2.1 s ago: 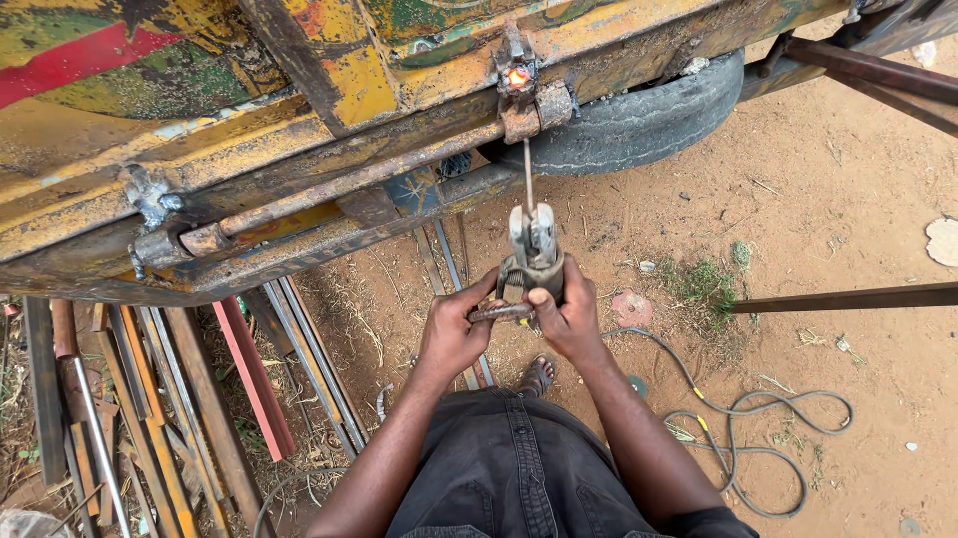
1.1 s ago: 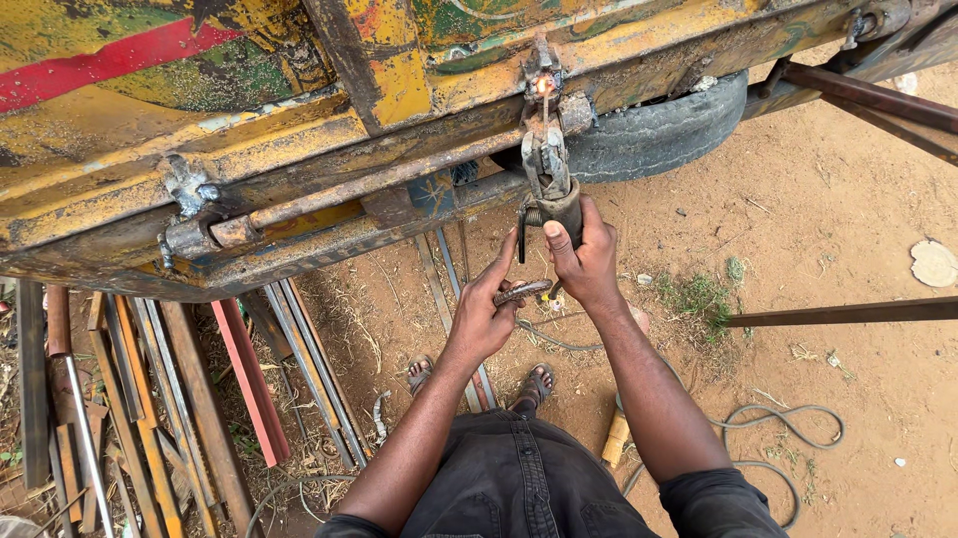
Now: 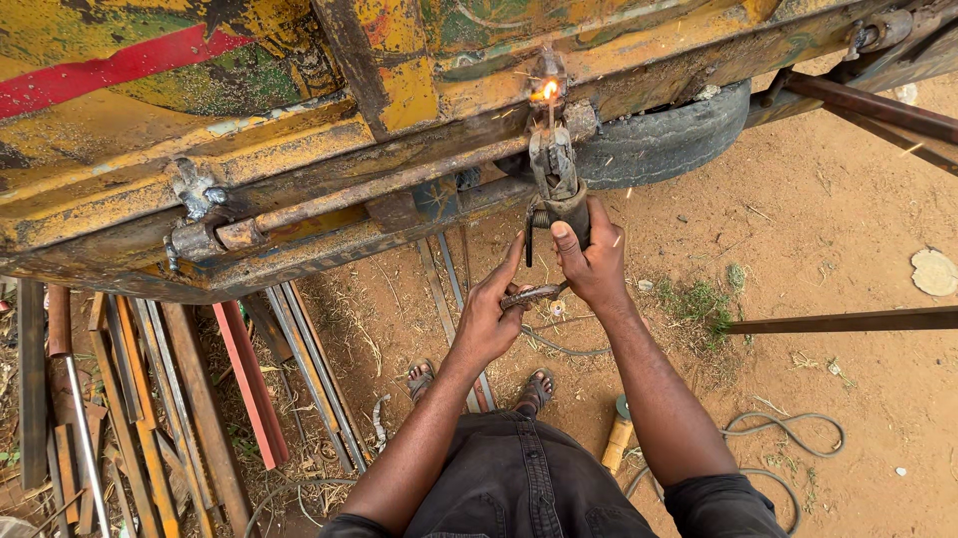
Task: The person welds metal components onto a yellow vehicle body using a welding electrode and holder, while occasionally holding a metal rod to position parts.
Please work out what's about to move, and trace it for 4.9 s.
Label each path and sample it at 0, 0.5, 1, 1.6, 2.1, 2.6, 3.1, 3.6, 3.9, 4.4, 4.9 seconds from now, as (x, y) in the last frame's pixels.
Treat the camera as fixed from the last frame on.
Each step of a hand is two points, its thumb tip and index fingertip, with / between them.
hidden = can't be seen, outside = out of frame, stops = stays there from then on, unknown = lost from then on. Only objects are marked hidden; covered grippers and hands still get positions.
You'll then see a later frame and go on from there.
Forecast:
short bent rebar rod: (528, 296) (529, 295) (529, 296) (446, 345) (397, 407) (380, 426) stops
left hand: (515, 305)/(520, 234) (513, 304)/(518, 230) (517, 302)/(521, 232) (442, 358)/(452, 315) (395, 406)/(396, 383) (386, 426)/(377, 412) stops

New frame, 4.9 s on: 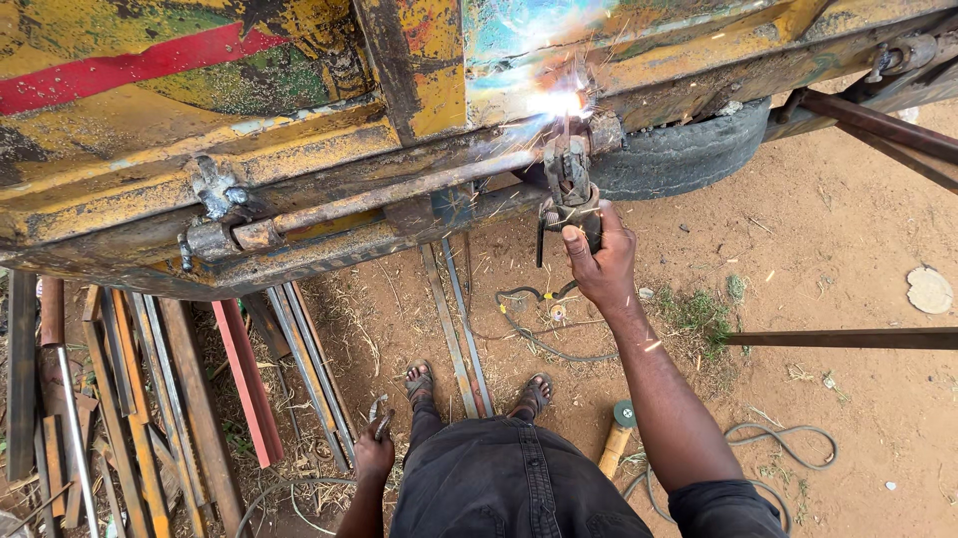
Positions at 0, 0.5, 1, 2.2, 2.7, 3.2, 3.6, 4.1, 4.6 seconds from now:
welding electrode holder: (573, 196) (578, 207) (576, 198) (577, 195) (573, 190) (573, 192) (571, 191) (559, 232) (626, 211)
short bent rebar rod: (380, 421) (381, 419) (378, 420) (377, 423) (373, 421) (372, 421) (374, 421) (373, 422) (489, 353)
left hand: (386, 423)/(376, 413) (388, 418)/(382, 414) (385, 417)/(379, 406) (381, 419)/(375, 412) (379, 420)/(370, 412) (374, 425)/(372, 407) (374, 430)/(372, 408) (375, 427)/(371, 409) (483, 344)/(498, 324)
right hand: (562, 226)/(576, 217) (568, 238)/(583, 229) (565, 230)/(578, 225) (562, 226)/(576, 223) (560, 223)/(574, 223) (559, 225)/(573, 224) (557, 221)/(574, 215) (553, 259)/(578, 229) (613, 245)/(627, 212)

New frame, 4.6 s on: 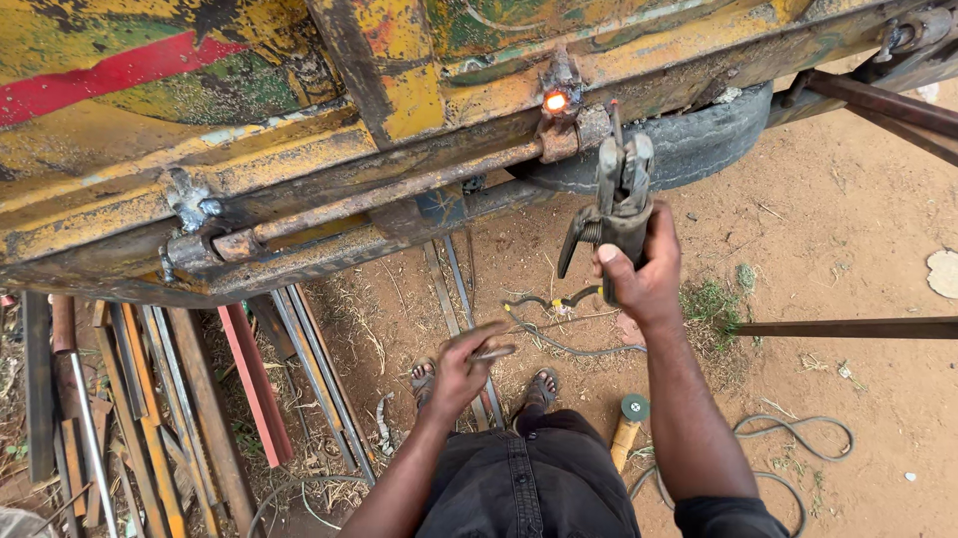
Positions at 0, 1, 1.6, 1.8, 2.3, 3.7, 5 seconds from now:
welding electrode holder: (621, 209) (639, 173) (634, 155) (623, 156) stops
short bent rebar rod: (491, 354) (643, 257) (627, 241) (622, 267) (623, 269) (621, 271) (617, 279)
left hand: (485, 346)/(499, 326) (619, 238)/(593, 204) (606, 236)/(579, 203) (600, 250)/(582, 215) (601, 254)/(587, 217) stops
right hand: (608, 245)/(623, 210) (658, 209)/(640, 157) (639, 199)/(635, 151) (637, 196)/(631, 151) (632, 194)/(629, 151) (633, 195)/(628, 152) (631, 200)/(625, 158)

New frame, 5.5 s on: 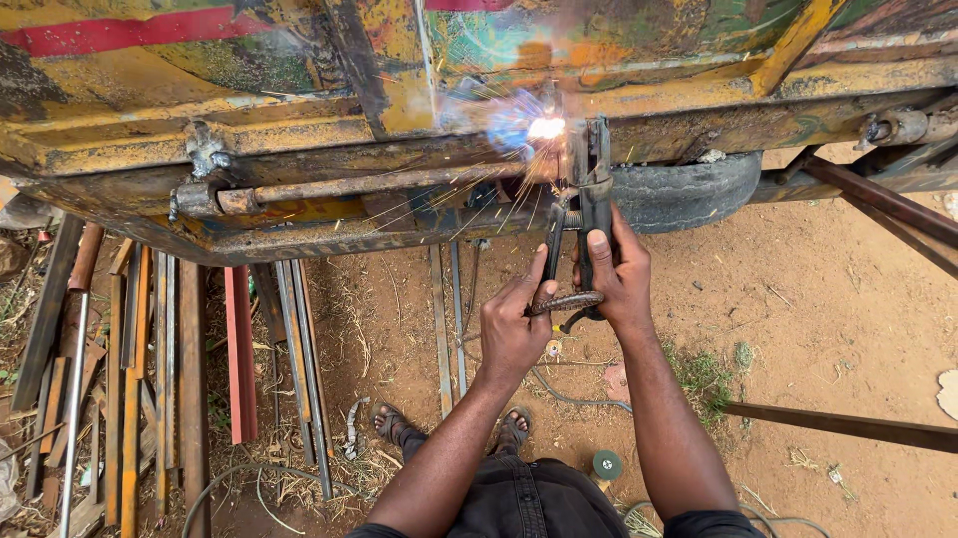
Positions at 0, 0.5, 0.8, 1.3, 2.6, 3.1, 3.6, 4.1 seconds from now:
welding electrode holder: (593, 199) (590, 196) (589, 195) (586, 196) (578, 188) (579, 190) (578, 187) (573, 182)
short bent rebar rod: (567, 302) (563, 300) (563, 301) (561, 304) (553, 295) (554, 299) (551, 296) (548, 288)
left hand: (555, 285)/(543, 246) (549, 282)/(539, 243) (549, 284)/(538, 245) (547, 284)/(534, 247) (542, 279)/(530, 242) (543, 280)/(530, 243) (540, 278)/(526, 240) (537, 273)/(523, 234)
right hand: (592, 232)/(600, 196) (589, 229)/(596, 193) (587, 230)/(594, 193) (586, 229)/(593, 194) (578, 221)/(587, 186) (577, 223)/(586, 189) (576, 220)/(584, 186) (572, 213)/(572, 187)

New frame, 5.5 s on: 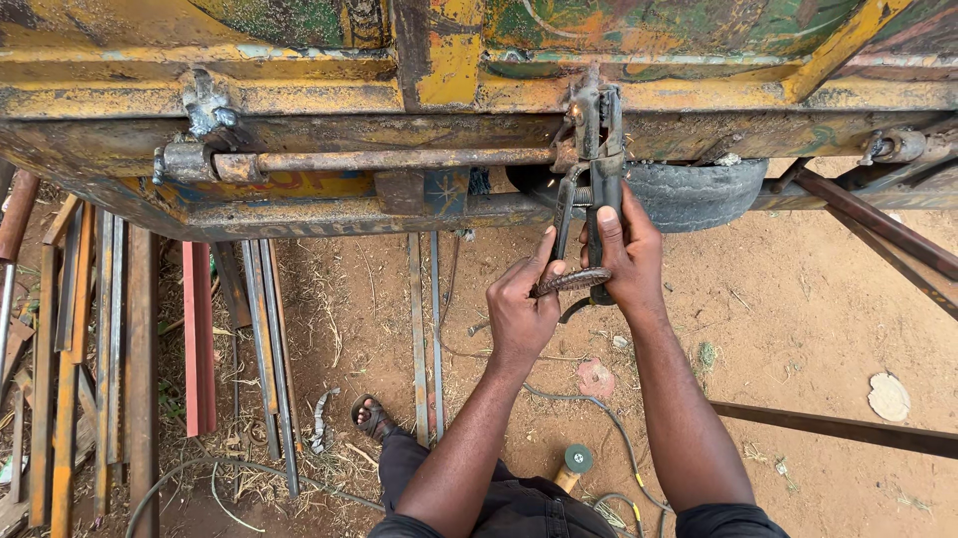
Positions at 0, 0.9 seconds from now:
welding electrode holder: (605, 175) (595, 350)
short bent rebar rod: (573, 279) (568, 404)
left hand: (560, 264)/(551, 227) (551, 392)/(569, 369)
right hand: (604, 207)/(606, 173) (585, 359)/(573, 359)

